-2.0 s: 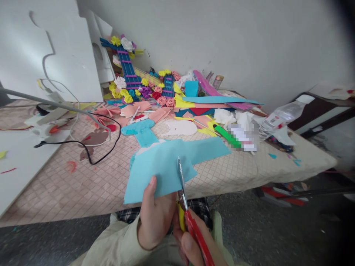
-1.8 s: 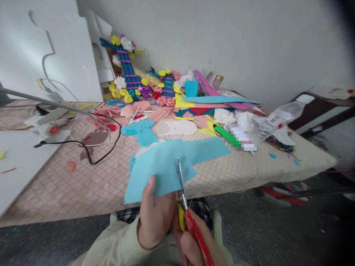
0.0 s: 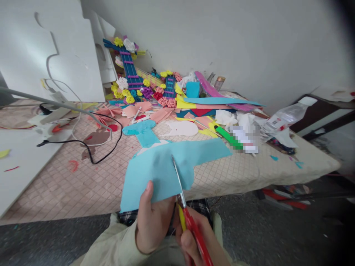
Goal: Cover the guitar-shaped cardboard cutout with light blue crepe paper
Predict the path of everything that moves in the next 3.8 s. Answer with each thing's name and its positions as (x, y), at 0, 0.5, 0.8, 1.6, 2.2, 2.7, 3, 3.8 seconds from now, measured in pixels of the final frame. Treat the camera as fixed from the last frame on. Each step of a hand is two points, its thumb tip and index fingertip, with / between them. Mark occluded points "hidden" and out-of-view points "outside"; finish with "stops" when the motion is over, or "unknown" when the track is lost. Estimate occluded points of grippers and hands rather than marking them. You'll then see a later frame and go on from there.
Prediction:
long light blue crepe paper sheet: (173, 164) (176, 164) (175, 165) (176, 164) (188, 158) (194, 155) stops
left hand: (151, 182)/(174, 171) (148, 186)/(168, 179) (152, 185)/(171, 182) (156, 187)/(173, 191) (156, 189)/(175, 186) (142, 203)/(167, 180) (146, 185)/(168, 168) (143, 185)/(168, 167)
right hand: (183, 235)/(178, 235) (188, 239)/(174, 234) (184, 237)/(175, 233) (187, 233)/(174, 230) (186, 228)/(176, 229) (186, 230)/(173, 226) (187, 230)/(172, 223) (185, 224)/(171, 222)

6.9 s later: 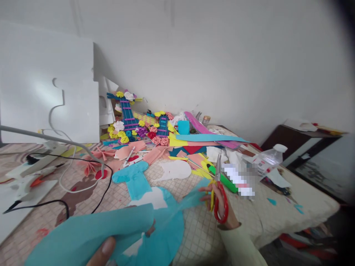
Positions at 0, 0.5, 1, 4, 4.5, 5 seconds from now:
red and yellow scissors: (218, 188) (204, 168) (194, 156) (188, 166) stops
long light blue crepe paper sheet: (158, 214) (174, 167) (183, 140) (183, 147) stops
small light blue crepe paper piece: hidden hidden hidden (155, 166) (155, 166) (159, 176)

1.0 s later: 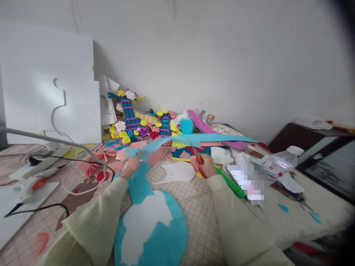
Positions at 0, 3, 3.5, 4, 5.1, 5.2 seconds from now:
red and yellow scissors: (198, 157) (192, 168) stops
long light blue crepe paper sheet: (186, 140) (187, 148) stops
small light blue crepe paper piece: hidden (157, 168) (157, 167) (161, 181) (158, 212) (158, 212)
right hand: (194, 158)/(194, 156) (177, 170)/(175, 169) (162, 164)/(164, 161) (166, 176)/(167, 175) (171, 210)/(173, 205) (171, 210)/(174, 205)

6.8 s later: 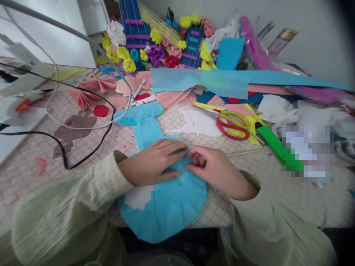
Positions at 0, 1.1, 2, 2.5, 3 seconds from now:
left hand: (180, 176)/(188, 156) (183, 184)/(191, 156) (180, 181)/(190, 156) (179, 182)/(190, 157) (176, 179)/(190, 158)
right hand: (188, 166)/(190, 162) (187, 170)/(193, 168) (187, 170)/(192, 167) (190, 172)/(192, 167) (267, 129)/(262, 130)

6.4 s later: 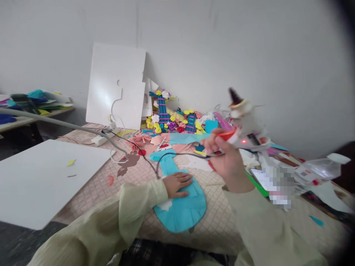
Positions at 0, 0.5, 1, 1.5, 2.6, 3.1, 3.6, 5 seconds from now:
white hot glue gun: (247, 126) (247, 146) (227, 186) hidden (229, 194) (231, 195) (233, 195) (228, 202)
right hand: (214, 139)/(212, 136) (234, 155)/(232, 155) (225, 187)/(220, 186) unknown

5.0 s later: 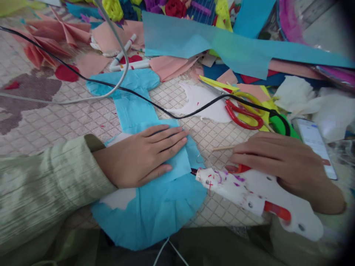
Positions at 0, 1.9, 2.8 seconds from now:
white hot glue gun: (255, 194) (272, 191) (258, 193)
left hand: (172, 169)/(188, 142) (171, 169)/(179, 155) (172, 186)/(166, 163)
right hand: (256, 159)/(233, 164) (270, 168)/(243, 162) (253, 168)/(237, 167)

